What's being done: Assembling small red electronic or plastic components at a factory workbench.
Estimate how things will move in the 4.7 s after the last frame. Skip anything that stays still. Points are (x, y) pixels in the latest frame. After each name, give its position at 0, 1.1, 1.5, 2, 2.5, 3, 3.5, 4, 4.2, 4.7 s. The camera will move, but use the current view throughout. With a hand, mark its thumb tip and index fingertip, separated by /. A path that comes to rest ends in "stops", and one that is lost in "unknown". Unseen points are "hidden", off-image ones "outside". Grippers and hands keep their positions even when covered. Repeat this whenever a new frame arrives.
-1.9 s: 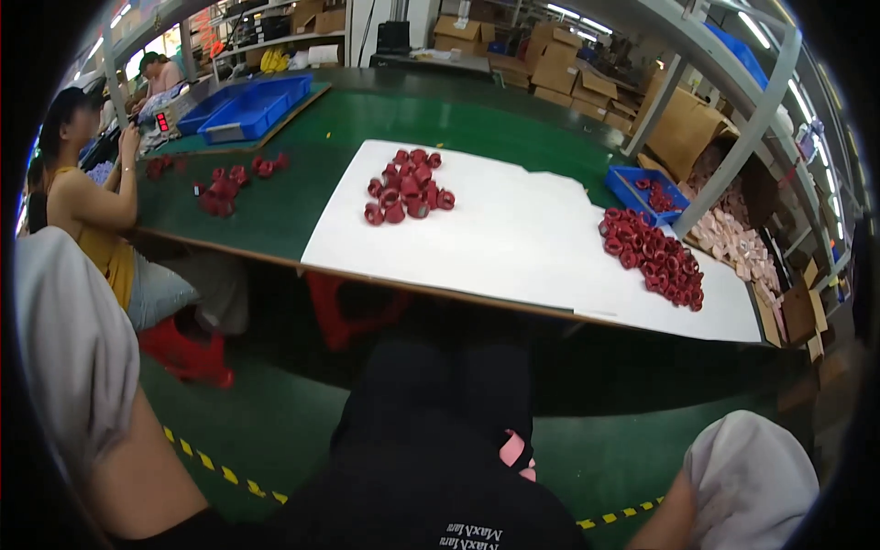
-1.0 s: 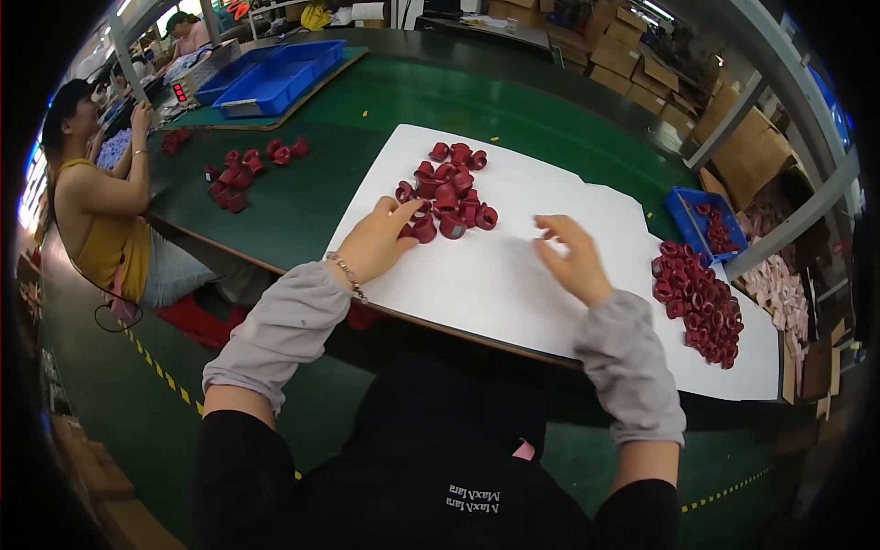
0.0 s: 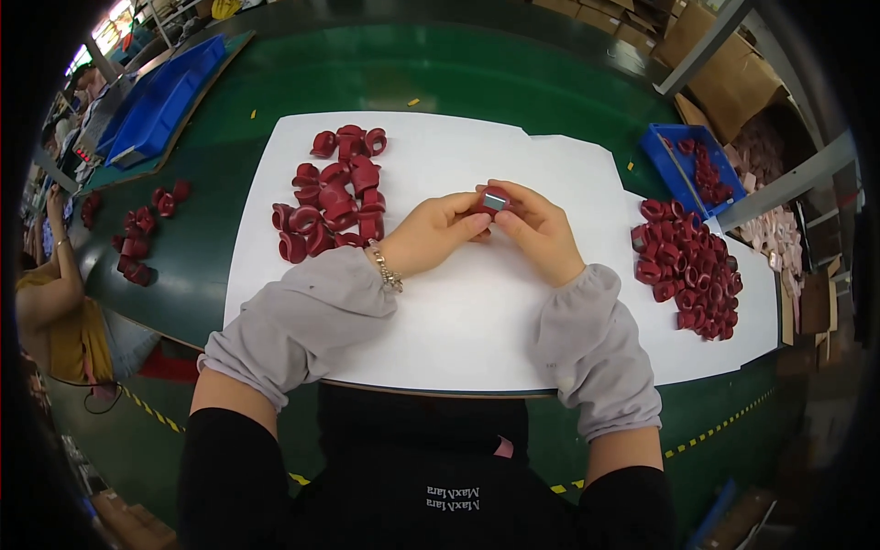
left hand: (485, 221)/(496, 206) (487, 227)/(500, 215) (489, 218)/(502, 211) (488, 219)/(502, 217) (486, 223)/(497, 222) (411, 228)/(389, 217) (507, 219)/(511, 204) (512, 229)/(513, 207) (499, 200)/(495, 177) (503, 211)/(515, 199)
right hand: (503, 217)/(493, 185) (502, 235)/(495, 191) (503, 230)/(496, 191) (506, 236)/(499, 199) (511, 231)/(501, 201) (568, 184)/(557, 166) (521, 208)/(498, 212) (523, 213)/(511, 189) (521, 218)/(519, 201) (521, 215)/(517, 181)

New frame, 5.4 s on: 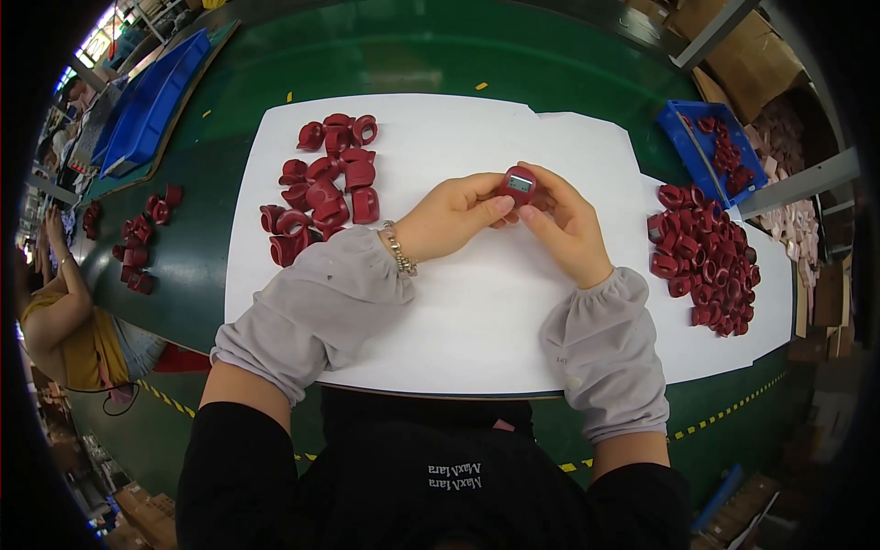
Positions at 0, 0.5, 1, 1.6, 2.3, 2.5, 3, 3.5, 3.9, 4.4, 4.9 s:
red ring counter with display: (518, 184) (524, 189) (523, 190) (521, 186) (551, 173) hidden hidden hidden hidden hidden hidden
red ring counter with display: hidden hidden hidden hidden hidden hidden hidden (438, 162) (506, 201) (521, 185) (522, 179)
left hand: (509, 202)/(524, 188) (511, 205)/(527, 194) (510, 204)/(526, 193) (508, 195)/(527, 199) (503, 180)/(513, 191) (519, 222)/(515, 215) (378, 147)/(371, 129) (438, 161)/(439, 147) (499, 177)/(493, 168) (493, 177)/(496, 180) (510, 197)/(522, 182)
right hand: (524, 213)/(521, 170) (526, 214)/(521, 176) (524, 213)/(521, 177) (511, 213)/(517, 175) (557, 182)/(550, 163) (652, 153)/(633, 134) (544, 186)/(537, 170) (531, 193)/(526, 174) (525, 198)/(518, 177) (526, 203)/(525, 163) (528, 200)/(524, 161)

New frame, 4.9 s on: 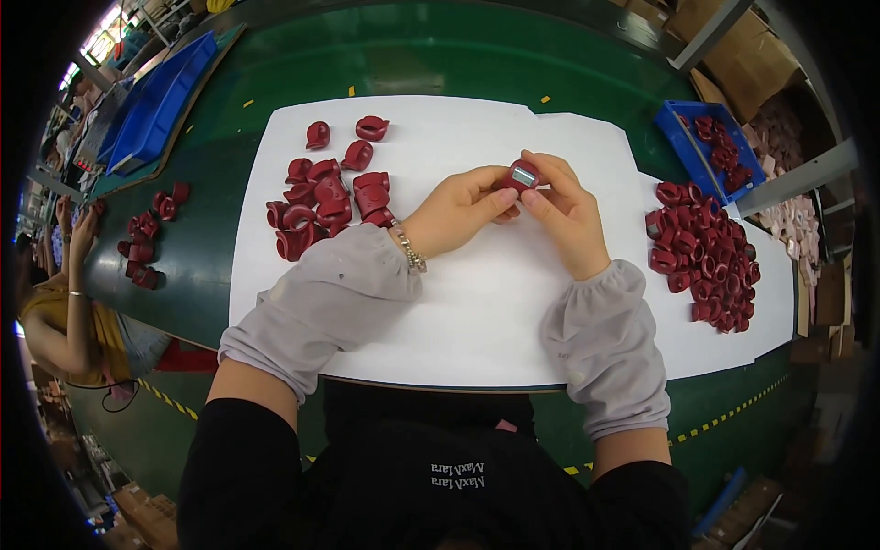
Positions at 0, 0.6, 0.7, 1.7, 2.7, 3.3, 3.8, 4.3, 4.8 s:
red ring counter with display: (357, 155) (357, 155) (357, 155) (356, 152) (517, 175) (522, 180) stops
left hand: (512, 193)/(523, 179) (511, 193)/(527, 182) (511, 194)/(526, 182) (369, 153)/(340, 149) (511, 177)/(508, 169) (513, 197)/(526, 181) (511, 195)/(525, 184) (514, 194)/(528, 185) (513, 191)/(531, 189)
right hand: (529, 196)/(525, 158) (525, 204)/(521, 160) (525, 204)/(521, 160) (555, 168)/(543, 154) (531, 199)/(527, 176) (530, 200)/(522, 164) (529, 202)/(522, 164) (529, 205)/(524, 163) (531, 205)/(525, 172)

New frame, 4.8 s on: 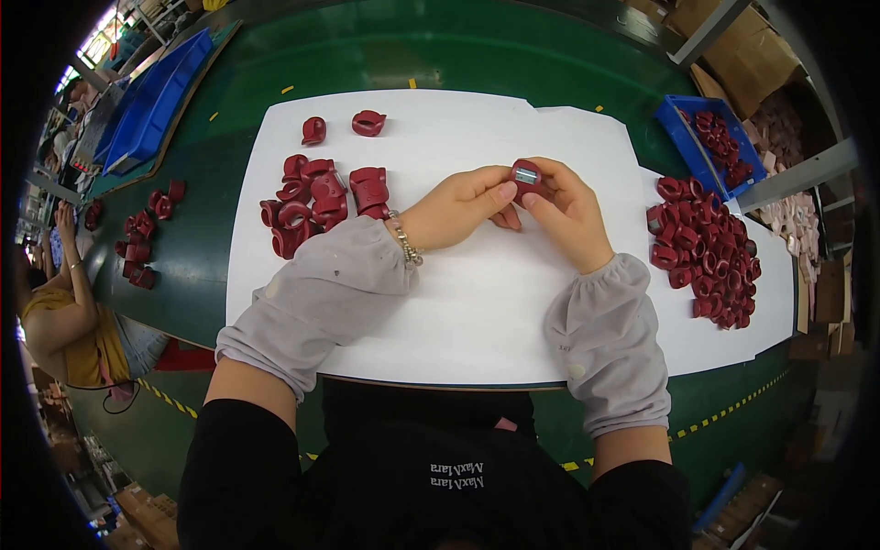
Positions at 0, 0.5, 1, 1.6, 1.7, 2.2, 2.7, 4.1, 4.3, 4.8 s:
red ring counter with display: (369, 122) (369, 122) (369, 122) (366, 120) (383, 115) (515, 167) (522, 165) (526, 166) (527, 168) (660, 113)
left hand: (511, 185)/(530, 184) (511, 187)/(529, 185) (511, 181)/(511, 186) (357, 126)/(360, 107) (373, 120)/(372, 108) (496, 151)/(503, 161) (504, 166)/(505, 171) (513, 181)/(525, 175) (512, 184)/(523, 176) (514, 174)/(508, 166)
right hand: (529, 199)/(523, 166) (529, 199)/(522, 165) (540, 181)/(528, 155) (539, 158)/(533, 143) (529, 168)/(522, 156) (515, 193)/(509, 147) (518, 182)/(519, 184) (525, 193)/(518, 152) (523, 195)/(515, 153) (614, 138)/(600, 112)

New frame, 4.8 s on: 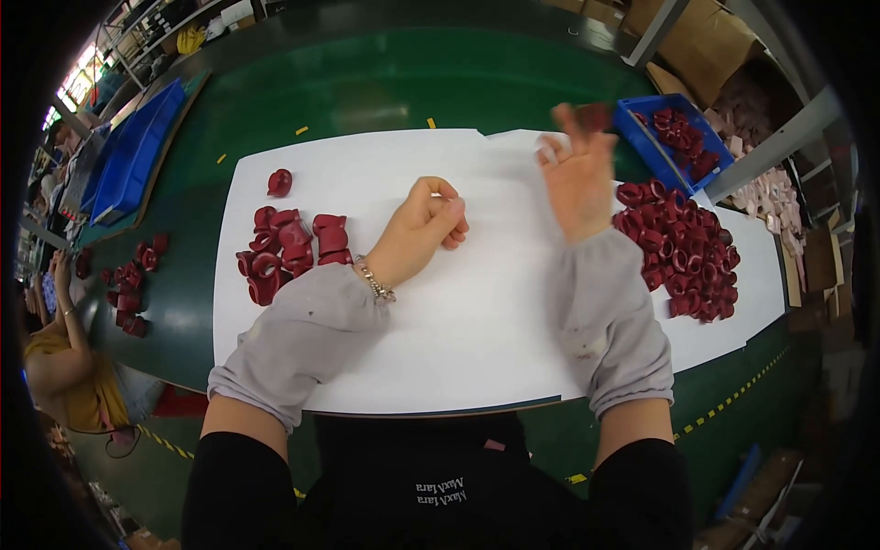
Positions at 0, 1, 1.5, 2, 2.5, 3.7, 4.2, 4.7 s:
red ring counter with display: (329, 227) (447, 175) (468, 184) (478, 185) stops
left hand: (459, 205)/(456, 197) (432, 159)/(446, 173) (446, 173)/(457, 170) (468, 202)/(481, 189) (472, 202)/(484, 191) (464, 189)/(484, 199) stops
right hand: (554, 152)/(539, 128) (475, 201)/(469, 161) (470, 211)/(465, 172) (483, 209)/(471, 169) (484, 209)/(471, 171) (487, 207)/(473, 176) stops

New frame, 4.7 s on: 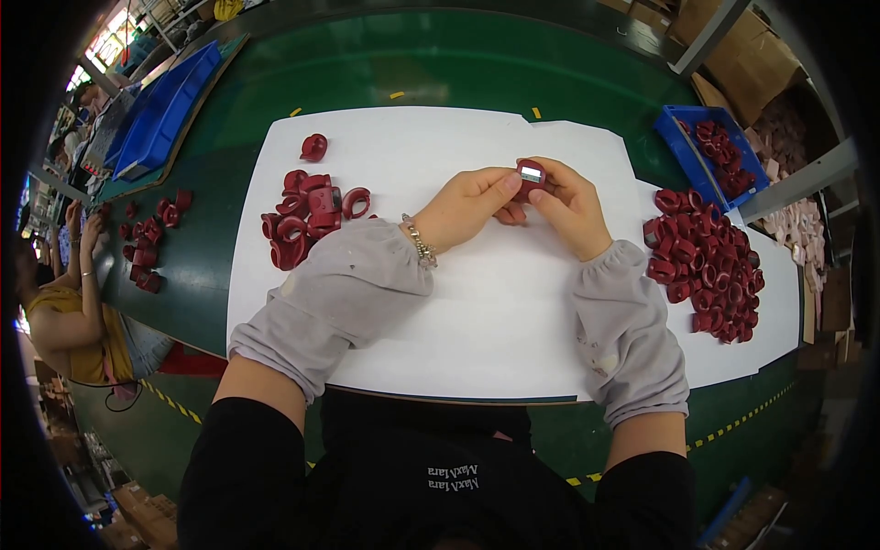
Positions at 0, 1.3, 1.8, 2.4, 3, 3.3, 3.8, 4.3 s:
red ring counter with display: (356, 202) (356, 202) (356, 202) (356, 202) (356, 202) (402, 182) (485, 151) (542, 164)
left hand: (514, 175)/(529, 192) (515, 173)/(531, 189) (511, 173)/(527, 188) (512, 172)/(527, 190) (518, 194)/(520, 198) (394, 207)/(398, 183) (475, 147)/(479, 131) (534, 170)/(538, 169)
right hand: (535, 195)/(524, 164) (534, 195)/(524, 165) (523, 200)/(520, 165) (519, 200)/(520, 167) (557, 159)/(548, 141) (547, 165)/(535, 155) (535, 190)/(529, 158) (535, 184)/(531, 168)

